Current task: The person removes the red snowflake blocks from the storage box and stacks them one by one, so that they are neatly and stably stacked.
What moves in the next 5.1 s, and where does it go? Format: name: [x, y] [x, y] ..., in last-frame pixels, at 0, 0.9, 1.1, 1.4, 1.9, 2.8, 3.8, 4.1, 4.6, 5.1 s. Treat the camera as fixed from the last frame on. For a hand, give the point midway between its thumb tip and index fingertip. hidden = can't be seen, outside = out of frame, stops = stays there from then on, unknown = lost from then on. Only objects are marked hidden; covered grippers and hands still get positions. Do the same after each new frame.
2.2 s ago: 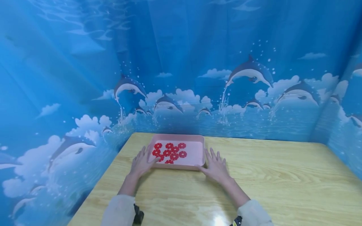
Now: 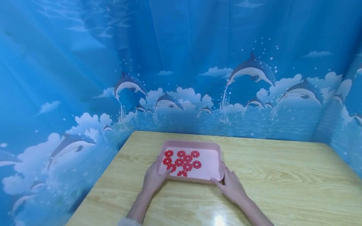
pink plastic tray: [191, 162] [201, 168] [204, 171] [207, 173] stops
red snowflake block: [197, 164] [197, 164] [197, 164] [197, 164] [197, 164] [197, 164] [204, 167] [204, 167] [201, 166] [203, 159]
left hand: [165, 162] [173, 167] [176, 169] stops
right hand: [216, 169] [228, 178] [232, 179] [236, 181] [231, 170] [215, 175] [214, 176] [214, 176] [215, 174] [220, 169]

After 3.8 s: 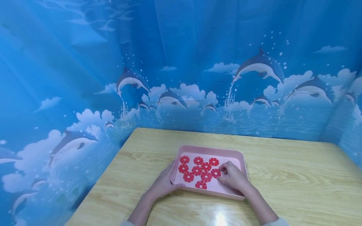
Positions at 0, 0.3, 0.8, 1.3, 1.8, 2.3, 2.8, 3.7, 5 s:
red snowflake block: [216, 173] [216, 174] [215, 172] [221, 167] [237, 164] [260, 169] [268, 174] [268, 180] hidden
right hand: [218, 175] [218, 175] [219, 173] [224, 169] [241, 167] [263, 172] [271, 178] [271, 182] [254, 166]

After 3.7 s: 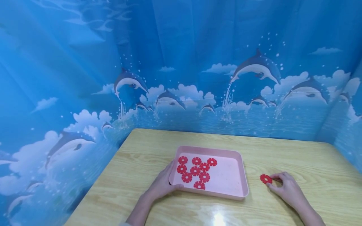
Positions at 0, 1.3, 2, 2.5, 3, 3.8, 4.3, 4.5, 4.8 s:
red snowflake block: [212, 162] [212, 162] [212, 162] [212, 162] [212, 162] [212, 160] [213, 160] [217, 160] [222, 159]
right hand: [269, 182] [252, 166] [214, 161] [214, 161] [214, 163] [214, 161] [216, 161] [219, 161] [225, 161]

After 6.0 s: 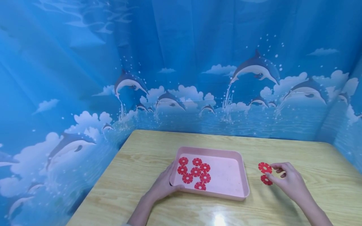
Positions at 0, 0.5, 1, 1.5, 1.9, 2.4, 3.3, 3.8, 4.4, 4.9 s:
red snowflake block: [265, 168] [269, 174] [268, 178] stops
right hand: [267, 171] [272, 176] [271, 180] [270, 181] [270, 181] [270, 181] [271, 177] [243, 168] [208, 174] [207, 179]

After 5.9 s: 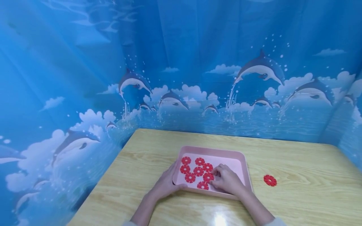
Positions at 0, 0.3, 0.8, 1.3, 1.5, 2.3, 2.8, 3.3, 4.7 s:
red snowflake block: [209, 178] [209, 176] [219, 171] [233, 168] [240, 168] [268, 170] [273, 175] [272, 178] [270, 180]
right hand: [210, 179] [212, 177] [221, 173] [237, 171] [244, 170] [270, 173] [276, 178] [275, 180] [273, 182]

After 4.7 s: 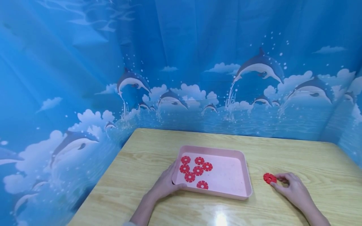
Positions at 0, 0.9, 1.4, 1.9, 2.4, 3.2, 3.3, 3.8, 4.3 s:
red snowflake block: [202, 185] [202, 185] [202, 185] [202, 185] [203, 185] [203, 184] [203, 183] [205, 180] [210, 175]
right hand: [273, 180] [260, 172] [225, 171] [207, 181] [204, 185] [205, 185] [205, 184] [209, 180] [213, 176]

